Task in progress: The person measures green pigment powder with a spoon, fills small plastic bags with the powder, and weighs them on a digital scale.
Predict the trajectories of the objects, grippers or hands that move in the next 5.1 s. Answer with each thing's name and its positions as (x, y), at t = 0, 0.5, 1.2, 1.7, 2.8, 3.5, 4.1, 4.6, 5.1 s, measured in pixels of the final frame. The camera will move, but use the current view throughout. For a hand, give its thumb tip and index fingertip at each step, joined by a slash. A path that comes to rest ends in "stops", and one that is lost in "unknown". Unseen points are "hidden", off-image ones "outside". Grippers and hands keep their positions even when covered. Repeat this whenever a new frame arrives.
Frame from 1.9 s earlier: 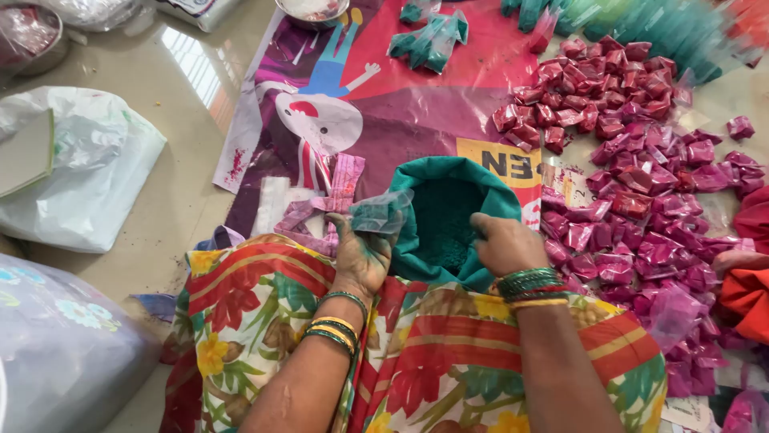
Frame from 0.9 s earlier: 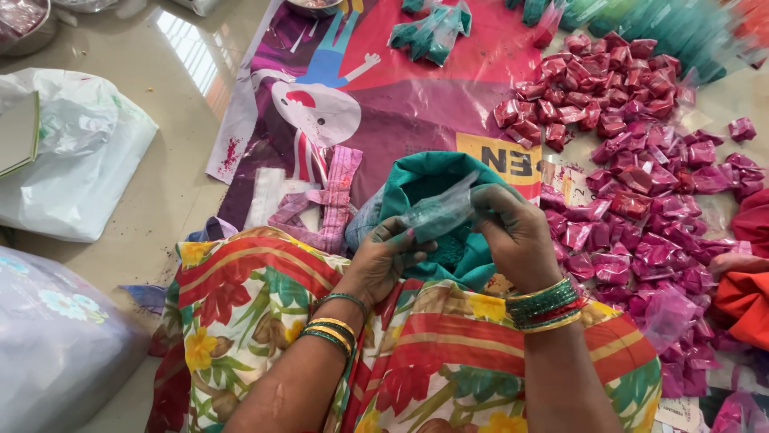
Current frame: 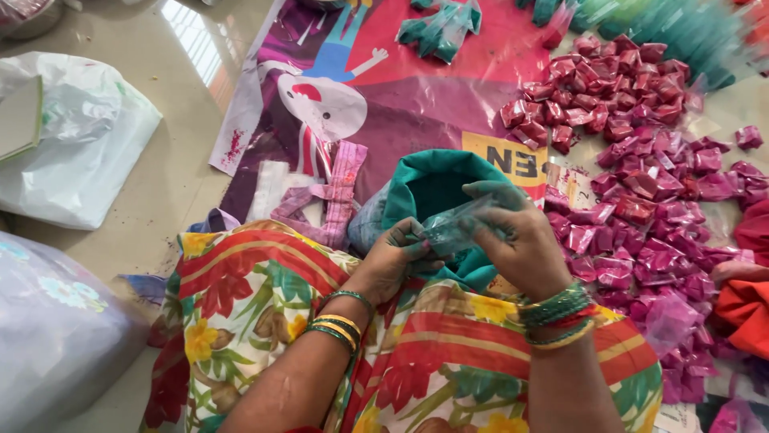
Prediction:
small clear plastic bag for green powder: (454, 227) (477, 234) (462, 199) (511, 34) hidden hidden hidden hidden hidden
left hand: (428, 241)/(424, 237) (418, 235)/(434, 212) (363, 204)/(405, 200) (357, 232)/(395, 212) (340, 162)/(337, 154) (316, 204)/(317, 192) (296, 190)/(286, 181) (292, 201)/(284, 195) (341, 196)/(341, 186)
right hand: (465, 241)/(455, 228) (502, 237)/(481, 215) (487, 188)/(471, 170) (528, 23)/(527, 21) (522, 209)/(508, 203) (514, 202)/(500, 196) (508, 213)/(494, 205) (505, 210)/(492, 201) (465, 212)/(480, 180)

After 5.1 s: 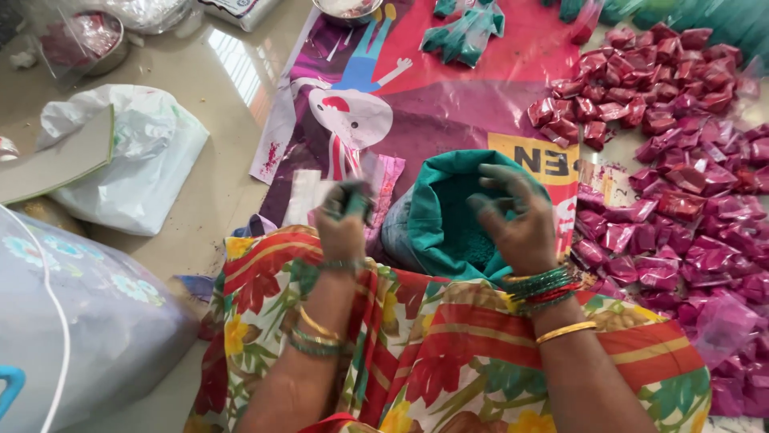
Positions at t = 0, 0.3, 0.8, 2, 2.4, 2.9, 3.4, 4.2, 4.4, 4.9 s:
small clear plastic bag for green powder: (370, 186) (426, 221) (438, 238) (421, 259) (413, 216) (394, 224) (389, 224) (397, 229) stops
left hand: (362, 192)/(362, 183) (403, 208)/(400, 208) (423, 225)/(419, 229) (427, 236)/(416, 235) (443, 252)/(441, 239) (382, 198)/(366, 174) (377, 200)/(362, 188) (373, 196)/(370, 189) (375, 200)/(371, 196) (374, 201)/(369, 195)
right hand: (476, 199)/(488, 168) (438, 224)/(445, 184) (459, 226)/(450, 214) (439, 278)/(433, 266) (422, 263)/(418, 238) (413, 273)/(402, 240) (411, 266)/(393, 238) (492, 234)/(504, 214) (493, 225)/(502, 215) (490, 201)/(498, 206)

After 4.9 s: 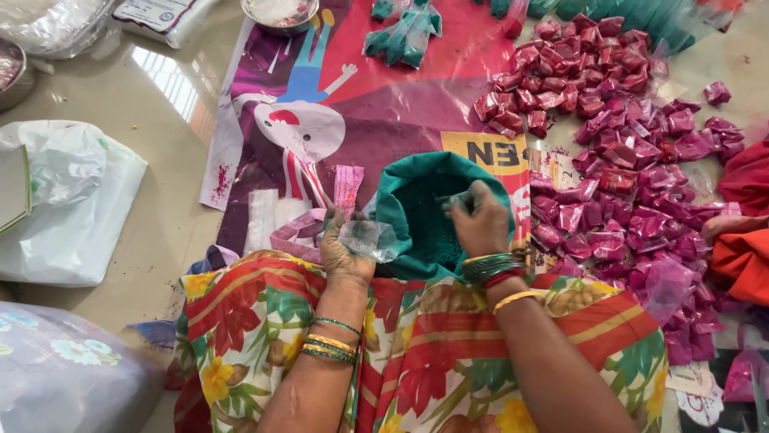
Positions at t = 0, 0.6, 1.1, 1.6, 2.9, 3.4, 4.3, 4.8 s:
small metal spoon: (449, 200) (447, 198) (442, 210) (429, 215) (441, 204) (444, 197) (427, 217) (376, 256)
left hand: (338, 212)/(333, 206) (331, 209)/(328, 206) (314, 206)/(344, 205) (313, 205)/(336, 196) (321, 217)/(334, 206) (315, 219)/(330, 209) stops
right hand: (453, 200)/(461, 204) (474, 197)/(483, 198) (487, 201)/(492, 204) (456, 206)/(463, 213) (444, 201)/(451, 205) (472, 194)/(479, 200) (464, 205)/(472, 212) (396, 264)/(400, 266)

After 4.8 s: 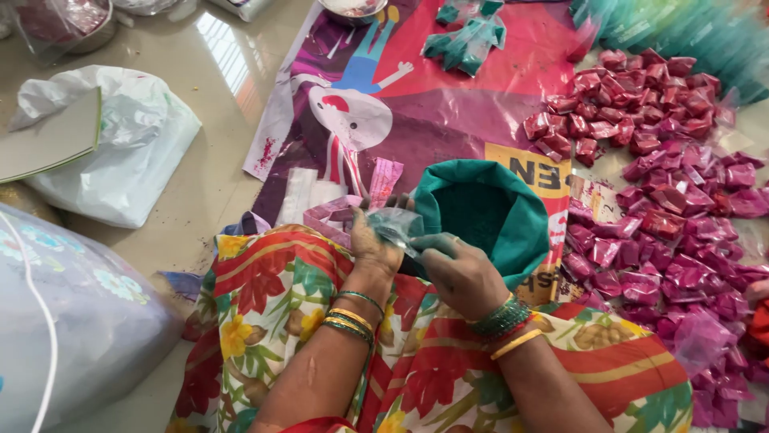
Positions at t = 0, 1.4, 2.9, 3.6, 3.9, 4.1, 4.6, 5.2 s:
small metal spoon: (411, 250) (484, 210) (462, 208) (477, 211) (492, 208) (492, 208) (470, 220) (428, 228)
left hand: (348, 209)/(371, 196) (347, 205)/(369, 196) (353, 208)/(370, 203) (353, 208)/(370, 203) (355, 206)/(373, 202) (354, 206)/(372, 203) (355, 204)/(374, 200) (365, 192)/(383, 193)
right hand: (429, 262)/(434, 264) (513, 210)/(525, 219) (490, 231)/(497, 239) (493, 211)/(501, 215) (525, 214)/(535, 218) (536, 215)/(545, 224) (515, 219)/(525, 227) (443, 243)/(449, 244)

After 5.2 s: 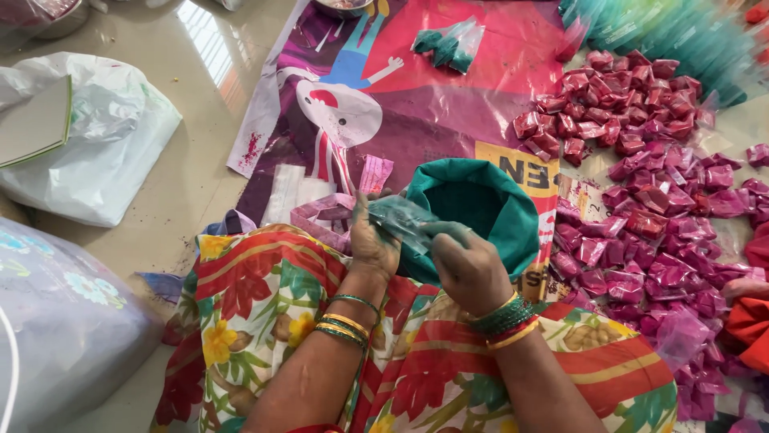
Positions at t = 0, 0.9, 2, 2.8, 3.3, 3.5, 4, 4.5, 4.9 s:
small clear plastic bag for green powder: (400, 221) (420, 219) (399, 217) (409, 216) (417, 218) (418, 218) (404, 205) stops
small metal spoon: (421, 233) (468, 214) (473, 219) (486, 213) (444, 227) (449, 222) (497, 183) (478, 208) (469, 221)
left hand: (354, 194)/(373, 195) (392, 204)/(421, 218) (356, 203)/(390, 203) (365, 203)/(393, 201) (371, 197)/(403, 200) (378, 197)/(418, 203) (377, 200)/(409, 211) (372, 201)/(404, 209) (363, 198)/(394, 205)
right hand: (436, 248)/(442, 250) (486, 224)/(496, 229) (499, 214)/(509, 221) (536, 209)/(542, 215) (456, 230)/(460, 227) (464, 229)/(471, 230) (535, 198)/(544, 205) (473, 223)/(478, 229) (476, 216)/(482, 218)

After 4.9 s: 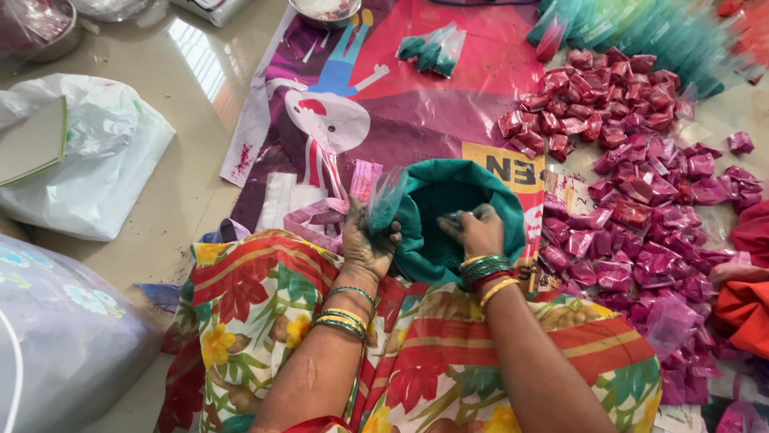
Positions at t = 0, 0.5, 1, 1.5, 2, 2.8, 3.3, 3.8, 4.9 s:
small clear plastic bag for green powder: (384, 202) (393, 202) (402, 208) (411, 213) (398, 203) (425, 204) (442, 208) (434, 215) (434, 239)
small metal spoon: (454, 216) (469, 205) (480, 196) (450, 211) (486, 208) hidden hidden hidden hidden
left hand: (350, 196)/(381, 202) (353, 195)/(387, 202) (365, 196)/(386, 201) (367, 196)/(387, 199) (359, 193)/(388, 198) (378, 197)/(405, 198) (411, 222)/(410, 215) (436, 255)/(441, 224) (423, 246)/(445, 237)
right hand: (461, 211)/(467, 214) (496, 204)/(504, 207) (529, 196)/(535, 201) (463, 214)/(467, 214) (500, 204)/(508, 204) (439, 215)/(440, 211) (464, 223)/(465, 214) (458, 225)/(459, 212) (461, 240)/(453, 198)

